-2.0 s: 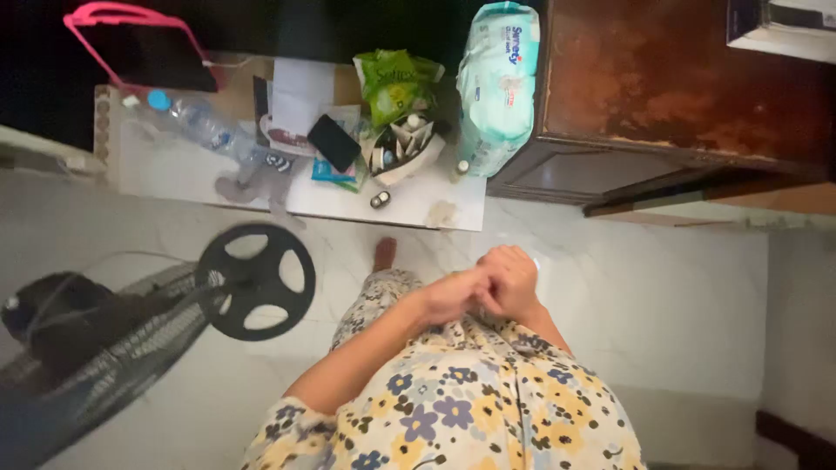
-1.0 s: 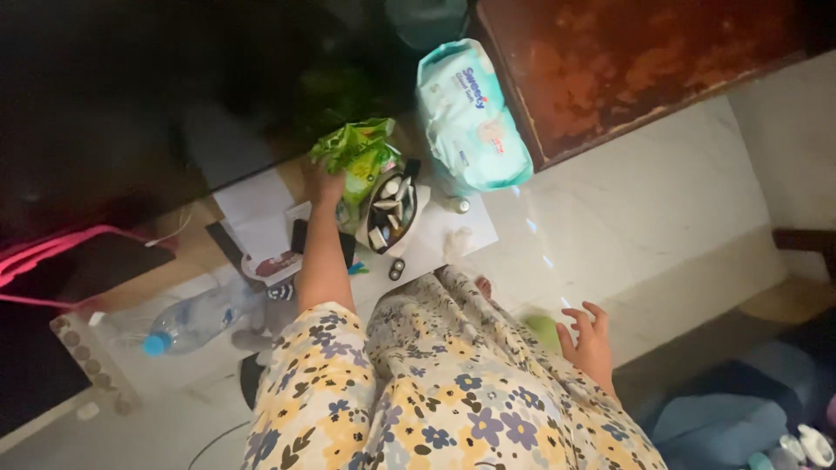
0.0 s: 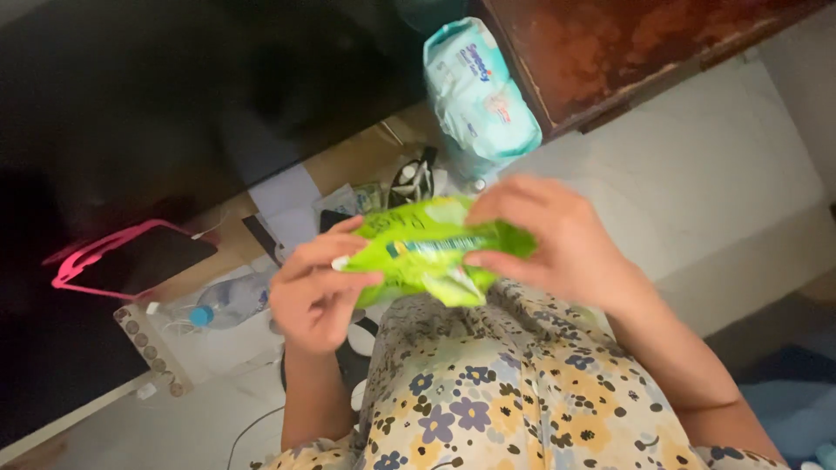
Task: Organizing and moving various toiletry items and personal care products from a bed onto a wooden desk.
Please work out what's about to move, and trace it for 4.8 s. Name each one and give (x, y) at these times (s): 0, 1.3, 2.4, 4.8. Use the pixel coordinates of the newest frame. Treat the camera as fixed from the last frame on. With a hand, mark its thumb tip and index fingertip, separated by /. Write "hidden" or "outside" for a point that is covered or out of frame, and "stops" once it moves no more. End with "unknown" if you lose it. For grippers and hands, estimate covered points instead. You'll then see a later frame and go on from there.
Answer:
green Softex pad pack: (431, 251) (586, 271) (605, 336) outside
left hand: (364, 269)/(373, 271) (533, 336)/(533, 347) (479, 401)/(527, 418) outside
right hand: (472, 259)/(474, 224) (556, 393)/(564, 342) (668, 447)/(694, 379) outside

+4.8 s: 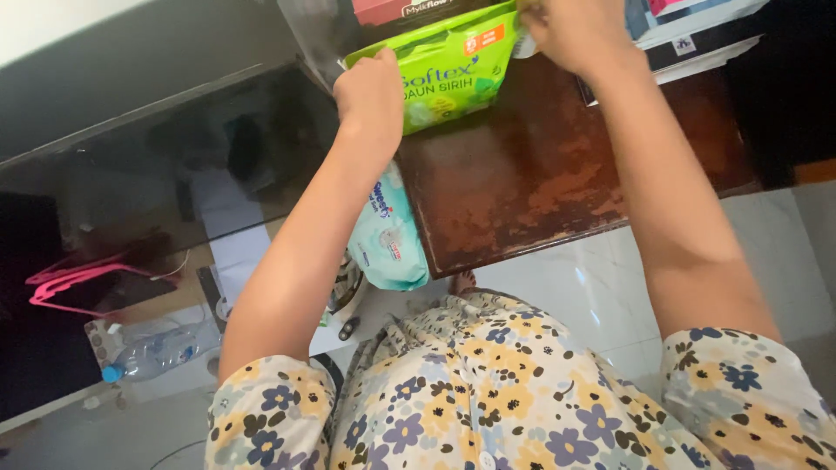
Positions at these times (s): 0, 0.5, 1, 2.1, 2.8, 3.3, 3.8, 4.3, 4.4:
green Softex pad pack: (441, 72) (454, 75) (454, 92) hidden hidden hidden hidden hidden hidden
left hand: (379, 83)/(376, 65) (421, 93)/(423, 56) (573, 371)/(612, 374) outside outside outside outside outside outside
right hand: (526, 27)/(522, 16) (543, 62)/(547, 37) (571, 331)/(582, 313) outside outside outside outside outside outside

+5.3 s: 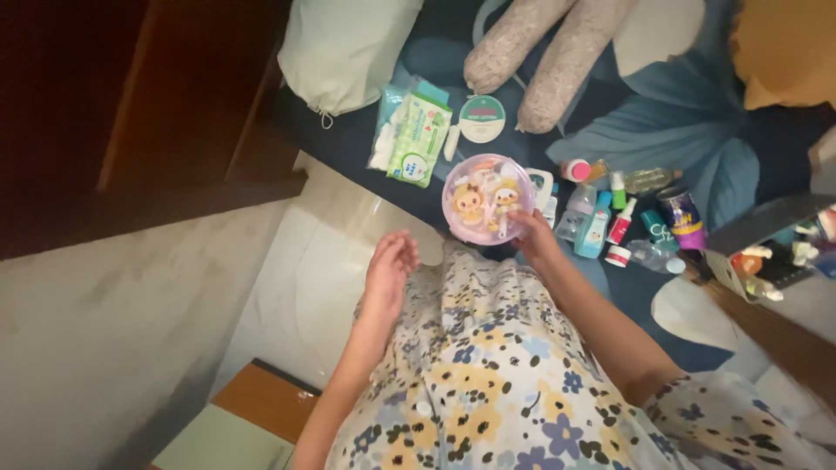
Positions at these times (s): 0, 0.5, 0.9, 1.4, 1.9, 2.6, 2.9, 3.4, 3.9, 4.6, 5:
round purple cartoon container: (487, 200) (422, 272) (346, 325) (312, 339) (297, 341) (318, 371) (326, 374) (334, 395) (337, 366) (331, 333) (327, 368)
left hand: (399, 242)/(405, 234) (383, 248)/(386, 213) (308, 289)/(329, 251) (270, 313)/(293, 274) (245, 342)/(253, 281) (261, 383)/(242, 302) (270, 397)/(233, 322) (280, 418)/(239, 354) (286, 391)/(307, 347) (279, 354)/(289, 319) (289, 394)/(288, 374)
right hand: (511, 214)/(513, 202) (514, 236)/(478, 222) (424, 324)/(401, 276) (381, 338)/(359, 299) (384, 348)/(349, 294) (393, 405)/(349, 336) (404, 410)/(360, 350) (416, 413)/(373, 357) (430, 394)/(367, 328) (451, 191)/(451, 190) (433, 156)/(445, 156)

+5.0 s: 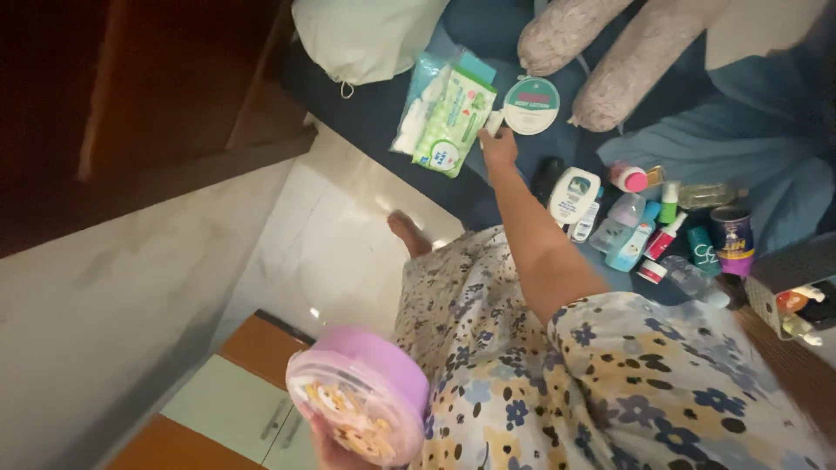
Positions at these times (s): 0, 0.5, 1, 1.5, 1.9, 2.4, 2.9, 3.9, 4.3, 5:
round purple cartoon container: (358, 397) (357, 385) (356, 369) (401, 343) (483, 405) outside outside outside outside outside
round teal and white lotion jar: (532, 106) (532, 106) (529, 116) (531, 251) (542, 411) outside outside outside outside outside
folded white tissue: (492, 124) (534, 118) (526, 122) (544, 273) (542, 449) outside outside outside outside outside
left hand: (313, 414)/(309, 381) (310, 409)/(322, 376) (311, 390)/(308, 356) (353, 343)/(370, 305) (454, 375)/(480, 333) outside outside outside outside outside
right hand: (479, 132)/(491, 132) (528, 122)/(544, 124) (522, 125)/(533, 124) (532, 258)/(524, 243) (528, 409)/(537, 386) outside/(493, 462) outside outside outside outside

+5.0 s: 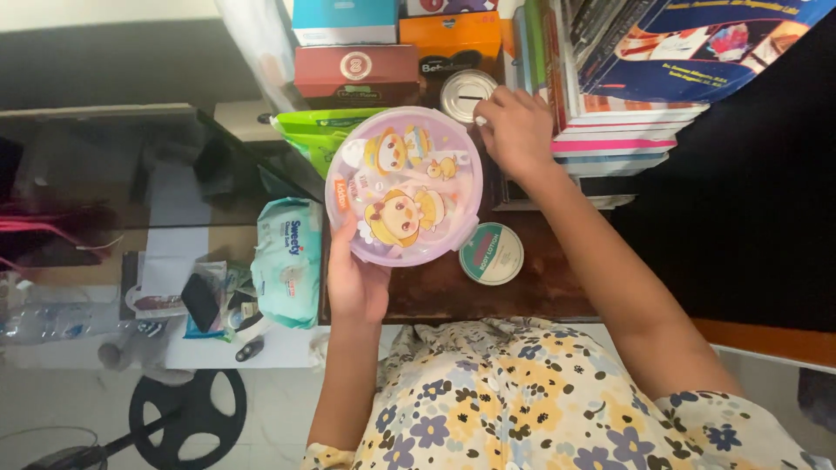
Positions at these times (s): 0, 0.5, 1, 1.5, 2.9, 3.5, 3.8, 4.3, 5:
round purple cartoon container: (404, 187) (464, 93) (474, 82) (494, 78) (476, 98) stops
round teal and white lotion jar: (491, 253) (491, 253) (491, 253) (491, 253) (491, 253) (489, 249) (495, 246) (497, 72) (487, 70)
folded white tissue: (481, 120) (556, 144) (529, 146) (517, 154) (521, 193) (494, 241) (500, 242) (508, 66) (491, 63)
left hand: (349, 218)/(360, 188) (417, 123)/(401, 104) (435, 143)/(409, 115) (394, 162)/(393, 118) (412, 173)/(409, 157) (468, 251)/(462, 235) (473, 250)/(466, 235) (466, 69)/(459, 53) (481, 208)/(470, 180)
right hand: (486, 128)/(482, 121) (545, 118)/(542, 100) (524, 115)/(538, 101) (538, 110)/(531, 113) (552, 186)/(538, 169) (499, 242)/(512, 222) (512, 246)/(524, 230) (528, 60)/(528, 45) (499, 157)/(513, 116)

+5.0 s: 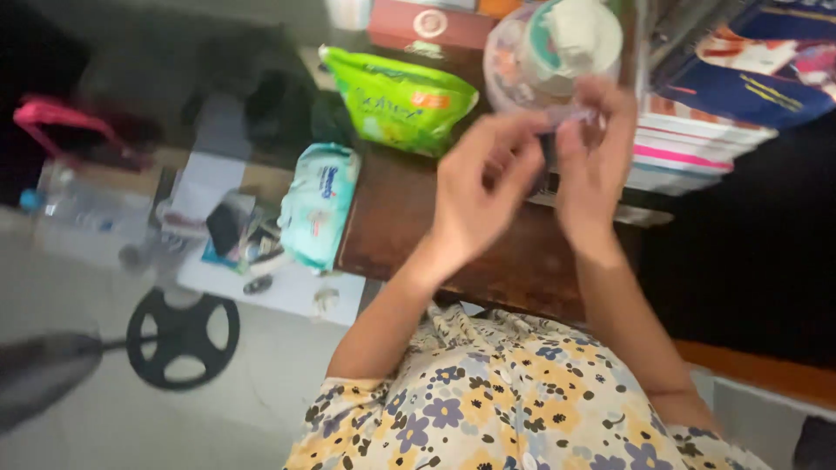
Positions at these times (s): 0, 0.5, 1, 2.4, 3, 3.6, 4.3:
right hand: (564, 124)/(589, 86) (434, 289)/(423, 281) (446, 428)/(432, 422) outside outside outside outside

